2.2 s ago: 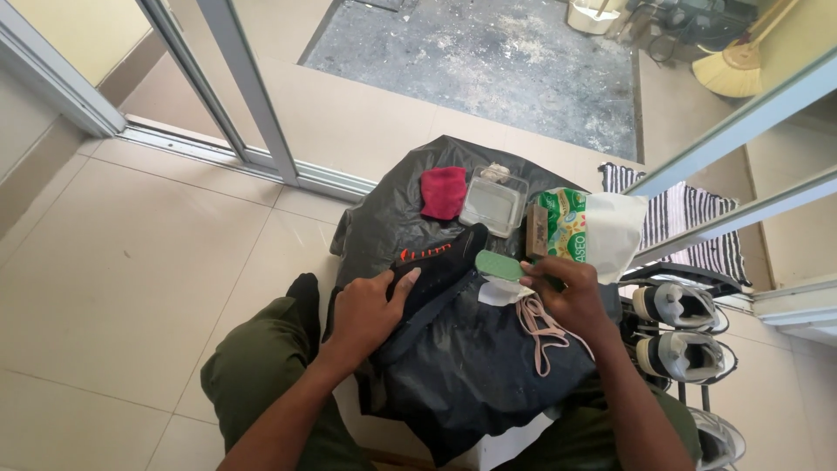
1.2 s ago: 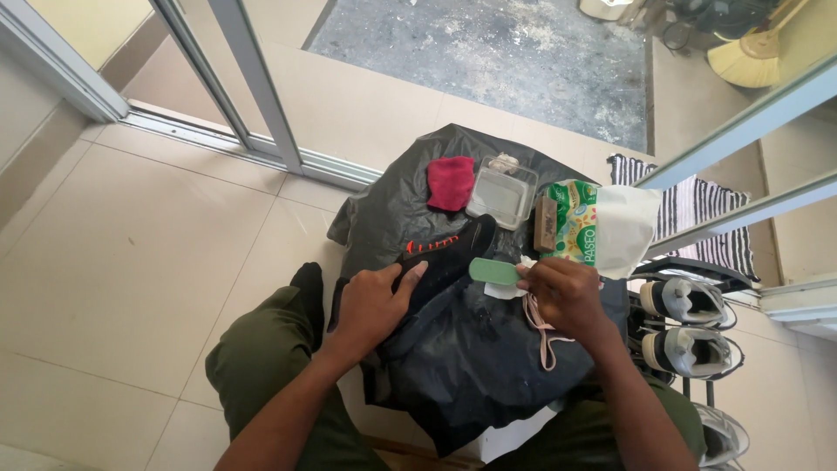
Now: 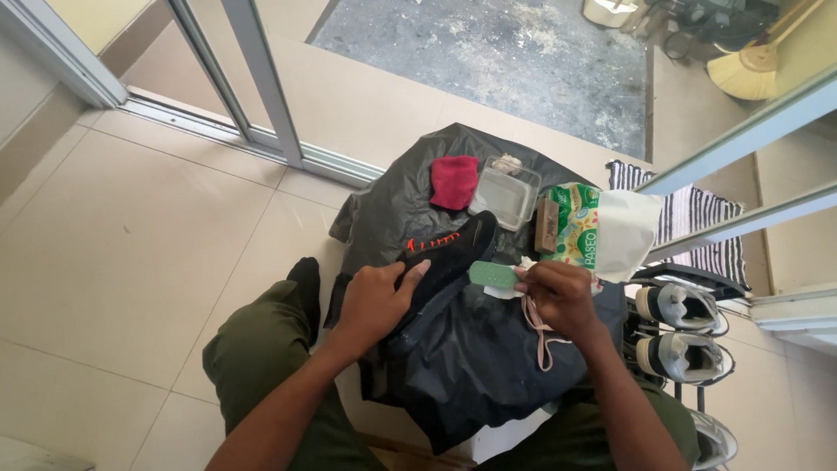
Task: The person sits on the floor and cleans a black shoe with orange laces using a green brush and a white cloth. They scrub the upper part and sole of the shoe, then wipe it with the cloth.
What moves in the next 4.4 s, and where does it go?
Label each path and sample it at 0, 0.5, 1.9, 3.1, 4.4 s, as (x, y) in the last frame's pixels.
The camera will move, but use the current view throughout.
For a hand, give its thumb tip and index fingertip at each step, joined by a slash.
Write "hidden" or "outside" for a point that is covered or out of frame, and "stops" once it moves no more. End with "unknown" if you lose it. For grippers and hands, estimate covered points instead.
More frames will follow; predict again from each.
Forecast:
black shoe with orange laces: (438, 267) (439, 268) (447, 263) (443, 265) (456, 278)
green scrub brush: (506, 277) (425, 349) (457, 309) (471, 297) (568, 260)
left hand: (423, 269)/(403, 292) (423, 270)/(404, 288) (424, 257)/(399, 298) (421, 258)/(397, 297) (398, 250)/(384, 284)
right hand: (515, 276)/(528, 291) (445, 344)/(459, 352) (468, 304)/(490, 319) (480, 303)/(495, 316) (562, 278)/(545, 263)

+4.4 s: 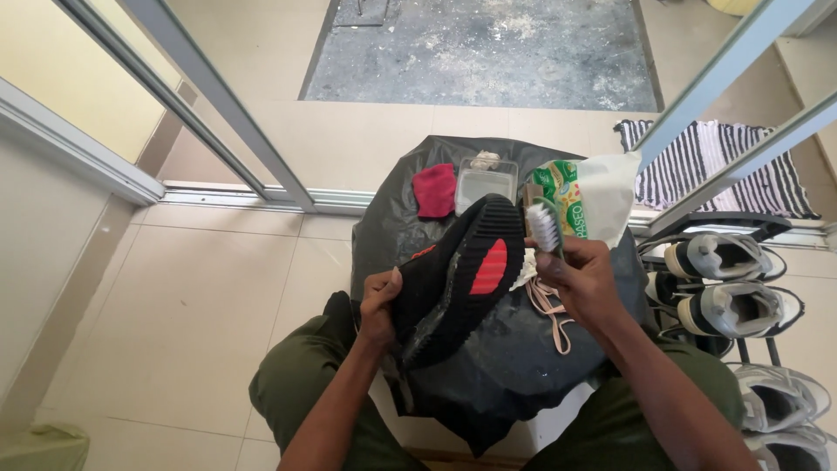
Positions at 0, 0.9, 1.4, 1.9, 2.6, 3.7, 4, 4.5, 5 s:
black shoe with orange laces: (455, 279) (472, 281) (465, 269) (444, 269) (433, 281) (425, 260) stops
green scrub brush: (547, 235) (583, 274) (555, 281) (522, 307) (543, 259) (530, 202) (507, 186) (498, 191) (499, 194)
left hand: (395, 267)/(391, 301) (423, 263)/(437, 284) (407, 275)/(407, 210) (444, 247)/(435, 211) (428, 291)/(430, 248) (424, 313)/(425, 266) (424, 300)/(429, 269) (424, 310)/(425, 267) (424, 312)/(424, 269)
right hand: (544, 254)/(528, 244) (521, 293)/(525, 273) (516, 285)/(511, 263) (504, 305)/(494, 283) (529, 269)/(530, 262) (542, 222)/(551, 221) (519, 200)/(521, 194) (508, 202)/(513, 197) (510, 203)/(515, 203)

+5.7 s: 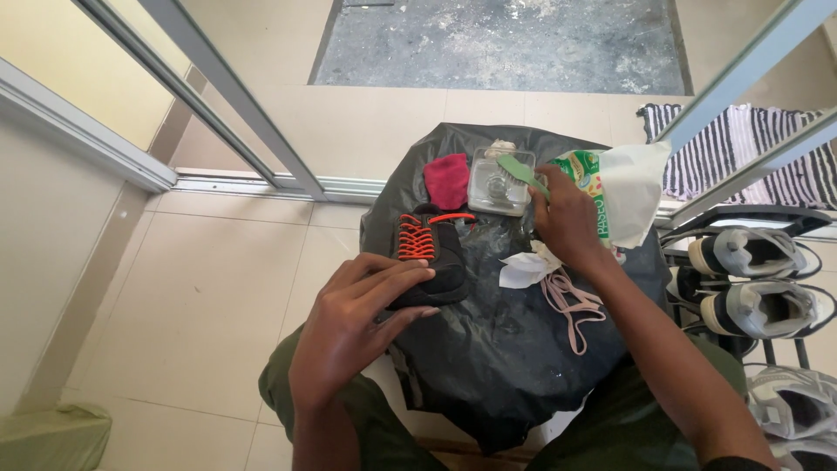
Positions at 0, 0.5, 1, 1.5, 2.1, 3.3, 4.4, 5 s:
green scrub brush: (526, 177) (524, 180) (522, 184) (521, 185) (521, 217) (506, 332) (506, 313) (504, 301)
left hand: (431, 317)/(431, 271) (430, 318)/(430, 272) (430, 320)/(429, 273) (429, 318)/(428, 273) (425, 315)/(422, 269) (452, 327)/(445, 277) (444, 324)/(435, 275) (443, 323)/(434, 276)
right hand: (537, 191)/(540, 177) (535, 194)/(538, 186) (535, 198)/(538, 195) (538, 194)/(540, 196) (551, 241)/(532, 221) (526, 367)/(520, 338) (526, 346)/(520, 323) (526, 332)/(522, 320)

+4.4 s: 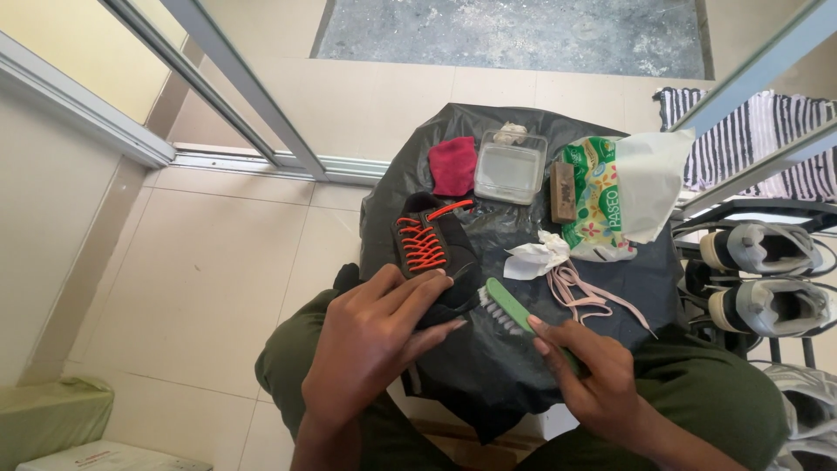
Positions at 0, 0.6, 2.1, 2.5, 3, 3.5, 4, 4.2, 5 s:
black shoe with orange laces: (435, 255) (435, 256) (441, 256) (434, 257) (430, 257) (430, 258) (414, 266) stops
green scrub brush: (517, 314) (514, 300) (519, 329) (515, 316) (507, 299) (494, 283) (490, 312) (482, 300) (477, 291)
left hand: (452, 327)/(443, 276) (451, 326)/(442, 277) (464, 332)/(458, 283) (452, 330)/(446, 279) (440, 332)/(440, 283) (433, 335)/(437, 285) (397, 331)/(402, 281) (397, 338)/(404, 289) (389, 336)/(389, 284)
right hand: (536, 349)/(531, 325) (536, 333)/(533, 320) (542, 364)/(536, 343) (536, 352)/(531, 330) (527, 328)/(525, 317) (511, 307)/(506, 298) (510, 339)/(505, 330) (501, 327)/(496, 319) (493, 317)/(488, 306)

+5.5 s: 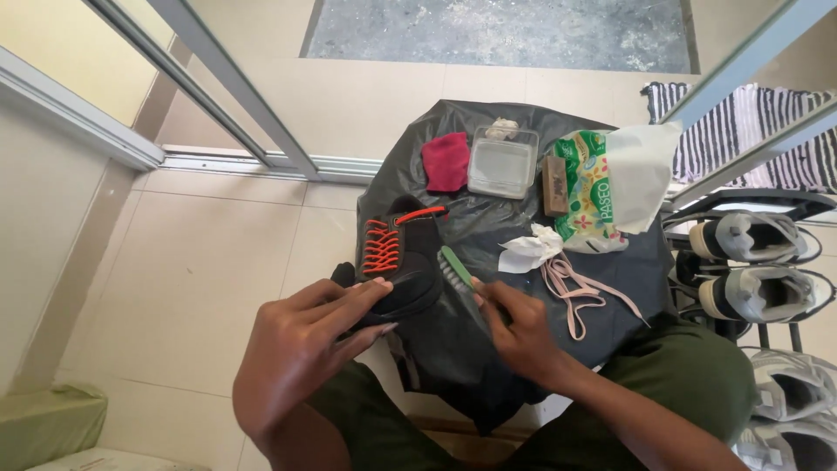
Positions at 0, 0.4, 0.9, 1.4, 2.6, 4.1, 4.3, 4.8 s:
black shoe with orange laces: (402, 262) (423, 271) (429, 266) (437, 269) (437, 275) (444, 274) (446, 275) (452, 276)
green scrub brush: (462, 276) (493, 286) (496, 318) (495, 283) (491, 269) (511, 284) (504, 302) (514, 283)
left hand: (378, 331)/(383, 279) (396, 331)/(401, 289) (402, 327)/(409, 281) (397, 334)/(405, 282) (390, 340)/(402, 288) (411, 337)/(411, 279) (414, 338)/(414, 280) (410, 341)/(417, 284)
right hand: (479, 301)/(476, 298) (510, 312)/(503, 300) (512, 351)/(507, 329) (506, 309)/(504, 306) (505, 288)/(504, 285) (524, 311)/(524, 308) (515, 334)/(513, 324) (526, 308)/(525, 301)

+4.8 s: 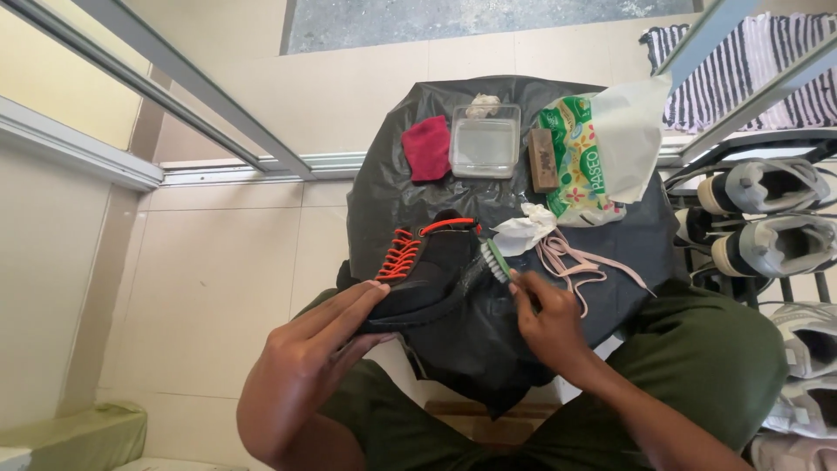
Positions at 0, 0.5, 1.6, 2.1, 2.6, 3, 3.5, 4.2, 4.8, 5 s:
black shoe with orange laces: (421, 273) (416, 276) (417, 279) (418, 281) (420, 282) (430, 287) (435, 291) (429, 285) (423, 282) (422, 281)
green scrub brush: (502, 266) (485, 301) (477, 308) (479, 291) (480, 307) (468, 345) (445, 382) (490, 324) (495, 286) (496, 279)
left hand: (386, 343)/(383, 286) (383, 340)/(378, 285) (386, 348)/(379, 292) (386, 349)/(381, 301) (387, 352)/(384, 302) (390, 366)/(390, 313) (396, 381)/(409, 323) (393, 362)/(389, 312) (390, 357)/(385, 305) (392, 356)/(383, 304)
right hand: (517, 290)/(515, 282) (501, 337)/(497, 321) (496, 337)/(491, 314) (497, 324)/(493, 311) (495, 346)/(493, 329) (489, 380)/(483, 358) (478, 413)/(464, 395) (511, 356)/(504, 341) (511, 317)/(509, 306) (514, 312)/(511, 300)

